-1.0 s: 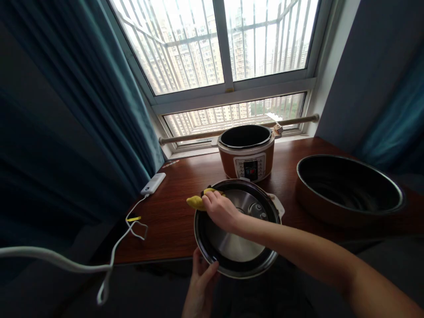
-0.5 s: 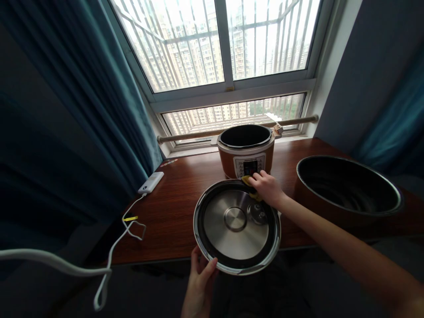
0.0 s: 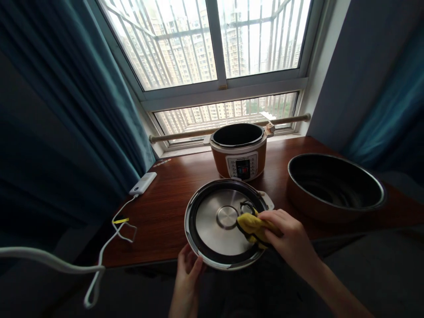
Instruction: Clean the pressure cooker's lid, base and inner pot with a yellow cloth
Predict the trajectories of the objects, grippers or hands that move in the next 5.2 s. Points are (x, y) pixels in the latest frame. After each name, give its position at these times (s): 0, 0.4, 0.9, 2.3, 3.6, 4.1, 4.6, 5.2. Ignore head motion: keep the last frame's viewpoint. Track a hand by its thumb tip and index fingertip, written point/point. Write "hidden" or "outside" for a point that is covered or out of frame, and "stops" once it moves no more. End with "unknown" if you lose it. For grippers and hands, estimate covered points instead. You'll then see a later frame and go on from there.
white pressure cooker lid: (227, 223) (229, 206) (233, 220) (227, 218) (228, 220) (226, 221) (210, 245) (232, 232)
yellow cloth with black trim: (254, 227) (233, 222) (225, 230) (229, 248) (203, 259) (194, 257) (164, 203) (265, 218)
left hand: (198, 251)/(189, 244) (237, 269)/(247, 226) (220, 235)/(234, 229) (226, 278)/(246, 259) (189, 280)/(188, 278) (201, 280)/(198, 272) (221, 286)/(220, 272) (207, 285)/(210, 278)
right hand: (267, 227)/(258, 221) (241, 238)/(234, 235) (267, 251)/(258, 237) (259, 252)/(252, 234) (205, 270)/(204, 248) (208, 270)/(205, 257) (171, 222)/(180, 218) unknown

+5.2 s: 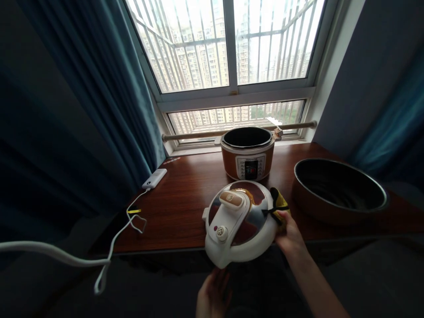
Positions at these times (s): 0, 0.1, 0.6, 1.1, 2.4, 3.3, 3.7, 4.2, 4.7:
yellow cloth with black trim: (272, 212) (280, 215) (286, 222) (293, 220) (276, 226) (217, 232) (220, 232) (232, 207) (236, 213)
left hand: (214, 273)/(218, 267) (214, 272)/(216, 267) (212, 268)/(217, 264) (210, 254)/(220, 243) (212, 264)/(220, 255) (209, 265)/(224, 258) (204, 262)/(222, 254) (201, 260)/(196, 252) (239, 222)/(237, 204)

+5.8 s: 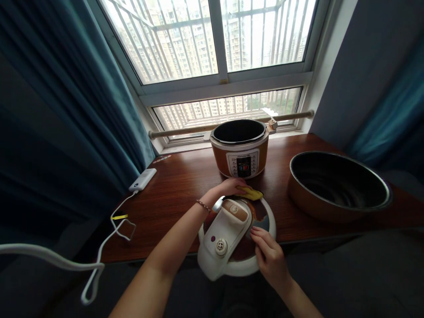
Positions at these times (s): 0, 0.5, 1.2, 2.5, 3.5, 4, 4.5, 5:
yellow cloth with black trim: (250, 193) (243, 205) (227, 231) (253, 197) (271, 221) (254, 237) (228, 204) (225, 205)
right hand: (260, 245)/(248, 236) (260, 243)/(249, 234) (259, 244)/(247, 235) (253, 207)/(246, 199) (273, 233)/(267, 220) (260, 258)/(249, 245) (234, 207)/(230, 196) (230, 215)/(223, 208)

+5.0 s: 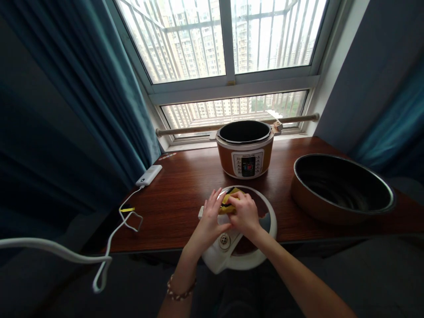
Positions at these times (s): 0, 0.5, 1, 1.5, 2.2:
yellow cloth with black trim: (229, 201) (238, 209) (270, 213) (249, 196) (264, 235)
left hand: (232, 223)/(228, 193) (228, 225)/(228, 198) (245, 227)/(242, 197) (245, 222)/(238, 190) (245, 223)/(243, 200)
right hand: (234, 211)/(228, 204) (237, 225)/(233, 216) (268, 222)/(267, 208) (254, 212)/(245, 200) (277, 258)/(260, 243)

